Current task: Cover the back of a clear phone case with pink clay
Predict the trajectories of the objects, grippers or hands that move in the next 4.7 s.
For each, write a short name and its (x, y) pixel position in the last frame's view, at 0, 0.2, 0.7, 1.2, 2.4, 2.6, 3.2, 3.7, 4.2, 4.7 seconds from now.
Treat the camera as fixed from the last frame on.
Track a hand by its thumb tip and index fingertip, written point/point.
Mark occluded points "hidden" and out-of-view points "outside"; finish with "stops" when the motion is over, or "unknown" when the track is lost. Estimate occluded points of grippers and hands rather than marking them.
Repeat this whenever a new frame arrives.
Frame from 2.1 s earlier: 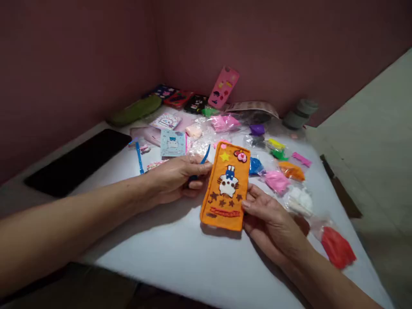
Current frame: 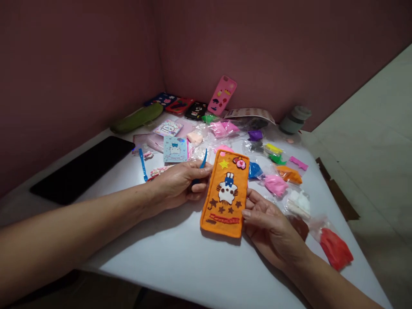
orange decorated phone case: (226, 194) (226, 194) (226, 194) (226, 201) (223, 204) (223, 204) (225, 203) stops
left hand: (215, 169)/(217, 177) (215, 169)/(216, 175) (215, 168)/(213, 175) (216, 169)/(213, 180) (214, 171)/(210, 182) (213, 171)/(213, 182) (214, 171)/(210, 183) (214, 170)/(213, 182) (216, 170)/(213, 180) (215, 170)/(216, 179)

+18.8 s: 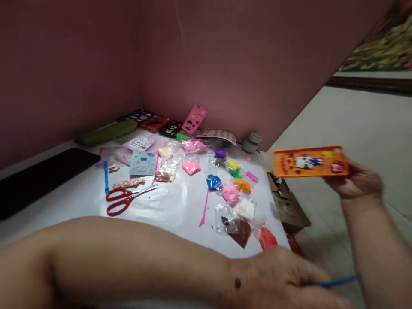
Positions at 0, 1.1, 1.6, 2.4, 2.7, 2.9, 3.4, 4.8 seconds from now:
orange decorated phone case: (311, 162) (208, 189) (204, 183) (206, 179) (205, 180) (205, 180) (203, 179) (211, 186)
blue plastic sculpting tool: (332, 283) (183, 175) (180, 170) (179, 170) (178, 170) (179, 170) (177, 168) (185, 176)
left hand: outside (198, 178)/(192, 186) (193, 173)/(192, 178) (192, 172)/(192, 176) (192, 173)/(192, 177) (192, 173)/(192, 177) (191, 172)/(192, 175) (190, 179)/(188, 183)
right hand: (329, 159)/(327, 146) (240, 160)/(221, 168) (219, 179)/(213, 169) (219, 174)/(217, 168) (219, 174)/(217, 167) (220, 173)/(217, 167) (219, 173)/(216, 167) (219, 176)/(222, 169)

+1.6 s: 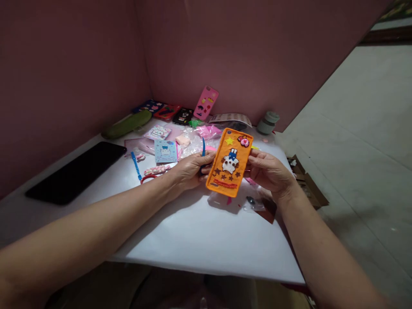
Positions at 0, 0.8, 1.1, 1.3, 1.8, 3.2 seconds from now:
left hand: (216, 155)/(216, 159) (216, 154)/(216, 157) (216, 154)/(217, 158) (216, 155)/(216, 158) (215, 153)/(216, 157) (213, 161)/(211, 165)
right hand: (246, 157)/(237, 149) (245, 153)/(241, 147) (244, 154)/(241, 146) (244, 153)/(241, 147) (244, 152)/(239, 147) (245, 155)/(247, 148)

